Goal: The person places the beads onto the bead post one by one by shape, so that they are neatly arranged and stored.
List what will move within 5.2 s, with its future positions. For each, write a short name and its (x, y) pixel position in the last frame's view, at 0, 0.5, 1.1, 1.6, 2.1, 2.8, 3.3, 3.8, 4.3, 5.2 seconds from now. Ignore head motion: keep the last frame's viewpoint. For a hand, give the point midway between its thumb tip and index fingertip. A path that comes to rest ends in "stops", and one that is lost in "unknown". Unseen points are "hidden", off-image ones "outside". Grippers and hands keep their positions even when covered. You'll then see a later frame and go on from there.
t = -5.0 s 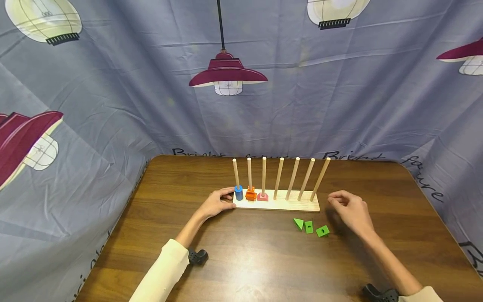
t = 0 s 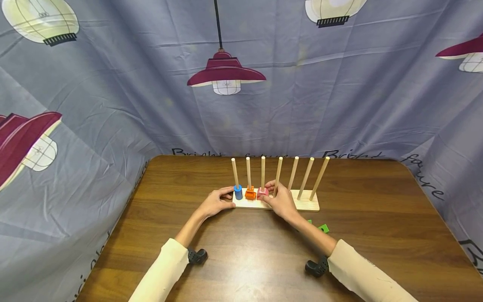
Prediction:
green triangular bead: (325, 228) (325, 228) (325, 228) (322, 229) (322, 229) (327, 199) (301, 163) (292, 153) (283, 154) (281, 155)
right hand: (268, 193) (280, 197) (322, 217) (325, 230) (326, 232) (328, 200) (303, 166) (295, 156) (288, 157) (286, 158)

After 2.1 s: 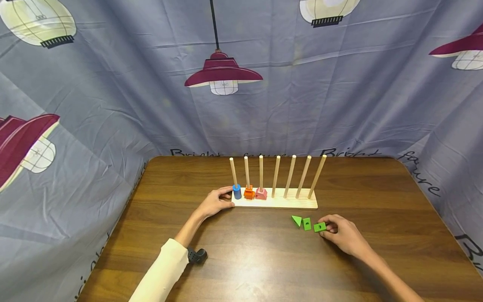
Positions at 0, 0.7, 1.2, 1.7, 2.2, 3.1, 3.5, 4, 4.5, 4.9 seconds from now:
green triangular bead: (320, 226) (324, 197) (298, 161) (289, 152) (280, 152) (279, 154) (278, 158) (276, 171) (273, 191) (273, 194)
right hand: (325, 230) (325, 198) (300, 164) (293, 154) (285, 156) (284, 156) (283, 160) (281, 173) (280, 191) (292, 195)

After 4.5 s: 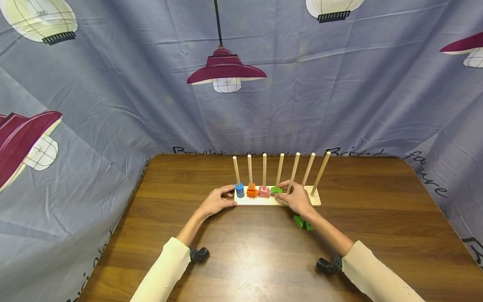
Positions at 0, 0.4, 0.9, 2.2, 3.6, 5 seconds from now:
green triangular bead: (309, 226) (309, 226) (309, 226) (311, 175) (282, 154) (276, 191)
right hand: (282, 191) (295, 194) (319, 223) (315, 176) (287, 155) (297, 194)

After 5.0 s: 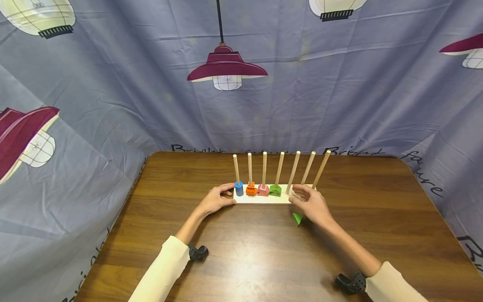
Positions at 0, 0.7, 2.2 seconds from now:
green triangular bead: (297, 218) (297, 217) (298, 154)
right hand: (297, 193) (302, 220) (301, 155)

